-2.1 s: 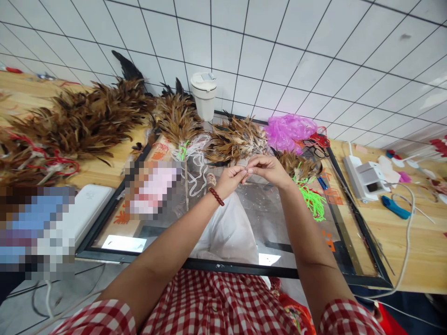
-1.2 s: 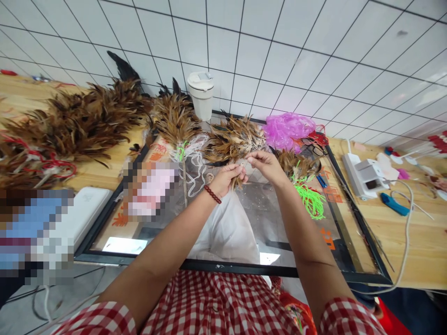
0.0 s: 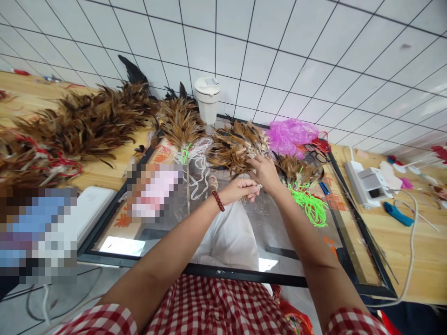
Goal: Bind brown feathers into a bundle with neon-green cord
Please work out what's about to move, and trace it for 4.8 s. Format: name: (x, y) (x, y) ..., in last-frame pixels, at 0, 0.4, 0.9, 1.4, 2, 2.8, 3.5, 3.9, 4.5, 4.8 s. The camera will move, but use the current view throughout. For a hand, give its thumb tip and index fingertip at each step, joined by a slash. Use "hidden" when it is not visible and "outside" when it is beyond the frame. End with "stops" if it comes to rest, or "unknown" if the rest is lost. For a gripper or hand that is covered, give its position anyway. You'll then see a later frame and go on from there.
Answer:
small bunch of brown feathers: (250, 193) (249, 194) (243, 182) (237, 179) (234, 176) (242, 178) (239, 175) stops
left hand: (262, 189)/(257, 196) (260, 192)/(256, 198) (250, 172)/(249, 178) (242, 164)/(241, 170) (238, 160)/(237, 167) (248, 171)/(247, 177) (247, 165)/(244, 170) (244, 164)/(242, 169) stops
right hand: (250, 169)/(246, 163) (235, 169)/(233, 165) (259, 168)/(256, 163) (257, 171)/(251, 167) (251, 181)/(253, 180) (253, 174)/(250, 177) (253, 173)/(246, 174) (249, 174)/(247, 172) (252, 191)/(251, 189) (250, 170)/(251, 174)

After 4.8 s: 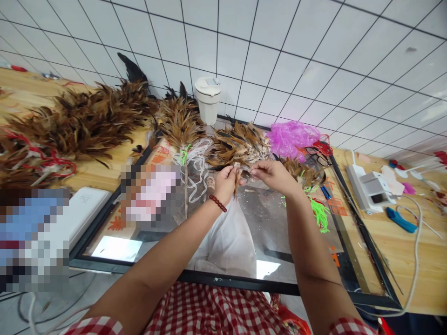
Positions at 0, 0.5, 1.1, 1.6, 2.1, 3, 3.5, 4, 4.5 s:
left hand: (241, 165)/(239, 172) (242, 167)/(240, 175) (242, 166)/(240, 174) (242, 165)/(240, 172) (243, 166)/(241, 173) (245, 167)/(244, 174) (250, 172)/(248, 179) (248, 171)/(247, 177) (245, 168)/(244, 176)
right hand: (250, 173)/(250, 177) (253, 184)/(252, 189) (250, 171)/(246, 169) (246, 173)/(240, 177) (245, 172)/(242, 175) (250, 169)/(236, 166) (245, 169)/(242, 171) (246, 166)/(241, 168) (247, 171)/(238, 167)

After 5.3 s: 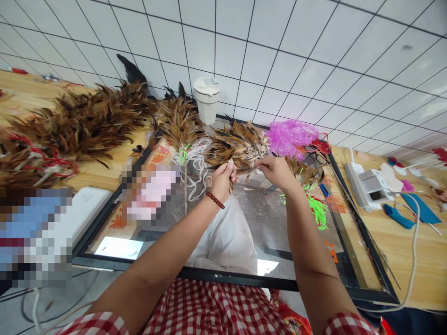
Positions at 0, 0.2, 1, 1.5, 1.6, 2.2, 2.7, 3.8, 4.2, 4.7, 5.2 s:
left hand: (235, 161)/(235, 169) (236, 161)/(236, 169) (244, 166)/(243, 174) (243, 165)/(242, 175) (244, 166)/(242, 175) (246, 167)/(243, 178) (245, 167)/(243, 176) (233, 160)/(234, 171) stops
right hand: (259, 167)/(253, 168) (261, 164)/(251, 160) (249, 169)/(241, 162) (245, 167)/(247, 159) (245, 169)/(246, 160) (245, 169)/(246, 162) (244, 167)/(242, 161) (256, 181)/(250, 183) (253, 173)/(249, 174) (253, 172)/(249, 172) (255, 175)/(249, 176)

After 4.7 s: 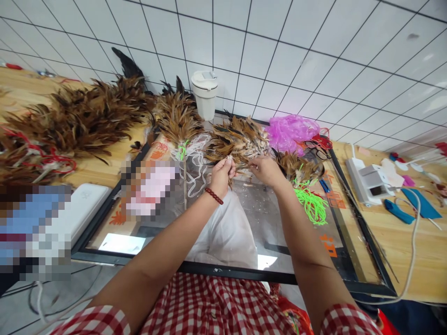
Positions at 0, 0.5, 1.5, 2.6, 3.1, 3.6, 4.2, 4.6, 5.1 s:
small bunch of brown feathers: (230, 171) (229, 171) (229, 172) (236, 174) (239, 171) stops
left hand: (233, 155)/(234, 166) (232, 155)/(234, 166) (233, 156)/(234, 166) (241, 161)/(241, 172) stops
right hand: (252, 168)/(248, 168) (254, 171)/(248, 173) (258, 171)/(255, 173) (253, 161)/(248, 161) (252, 161)/(245, 160) (244, 164)/(243, 167) (246, 161)/(243, 157) (249, 163)/(243, 156) (248, 161)/(247, 163)

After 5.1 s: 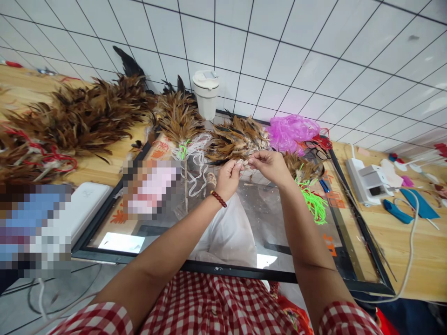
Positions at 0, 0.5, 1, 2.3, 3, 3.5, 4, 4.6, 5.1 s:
small bunch of brown feathers: (240, 170) (240, 170) (240, 170) (241, 174) (242, 178) (245, 180) (235, 171) stops
left hand: (241, 163)/(242, 171) (241, 162)/(242, 171) (241, 161)/(242, 171) (247, 163)/(245, 173) (249, 167)/(247, 176) (252, 170)/(252, 176) (237, 157)/(237, 163) stops
right hand: (249, 161)/(248, 163) (247, 162)/(244, 157) (245, 162)/(245, 164) (249, 162)/(245, 165) (247, 168)/(240, 159) (249, 166)/(250, 169) (255, 169)/(250, 168) (257, 168)/(251, 171) (257, 174)/(252, 176)

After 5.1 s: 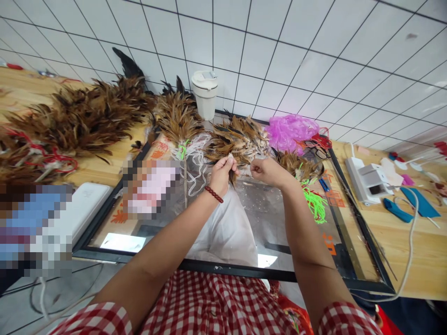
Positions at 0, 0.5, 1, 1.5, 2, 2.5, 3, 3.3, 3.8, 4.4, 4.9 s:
small bunch of brown feathers: (231, 172) (231, 172) (231, 172) (232, 172) (236, 173) (238, 174) (228, 165) (228, 165) (230, 165) (233, 167) (241, 172)
left hand: (236, 155)/(235, 163) (235, 156)/(234, 163) (235, 155)/(235, 164) (236, 157)/(235, 164) (240, 160)/(240, 165) (246, 164)/(245, 171) (230, 155)/(231, 161) (230, 155)/(232, 161) (233, 157)/(234, 162) (236, 158)/(238, 162) (247, 165)/(246, 175)
right hand: (256, 174)/(252, 175) (262, 186)/(260, 187) (256, 178)/(254, 180) (255, 179)/(254, 181) (248, 169)/(241, 173) (248, 160)/(243, 154) (258, 165)/(249, 166) (260, 172)/(258, 170) (263, 162)/(259, 162) (258, 166)/(252, 164) (249, 164)/(241, 157)

